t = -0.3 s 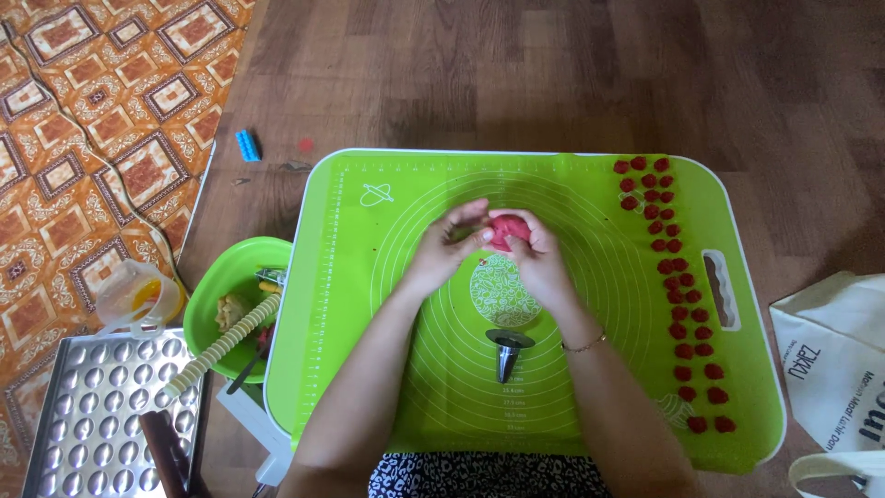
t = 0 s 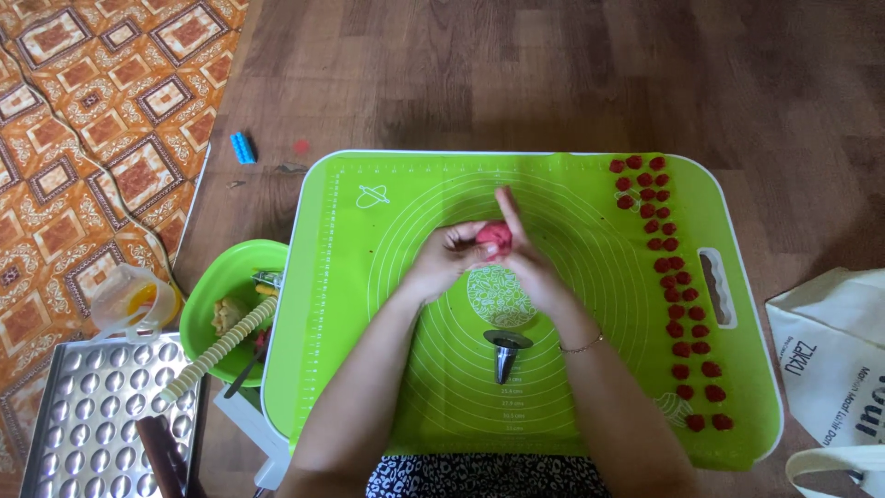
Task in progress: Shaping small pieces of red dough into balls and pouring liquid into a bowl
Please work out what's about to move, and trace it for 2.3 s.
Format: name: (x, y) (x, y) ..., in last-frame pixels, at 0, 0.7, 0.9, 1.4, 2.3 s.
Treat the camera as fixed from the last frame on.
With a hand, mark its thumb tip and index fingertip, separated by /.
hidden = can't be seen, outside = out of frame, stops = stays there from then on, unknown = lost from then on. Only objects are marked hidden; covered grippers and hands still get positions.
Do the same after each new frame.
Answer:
left hand: (494, 251)/(498, 224) (473, 228)/(493, 220) (485, 221)/(501, 220) (483, 237)/(493, 216) (491, 245)/(502, 227)
right hand: (502, 249)/(502, 190) (489, 249)/(486, 201) (502, 238)/(490, 210) (500, 242)/(502, 185) (491, 246)/(484, 221)

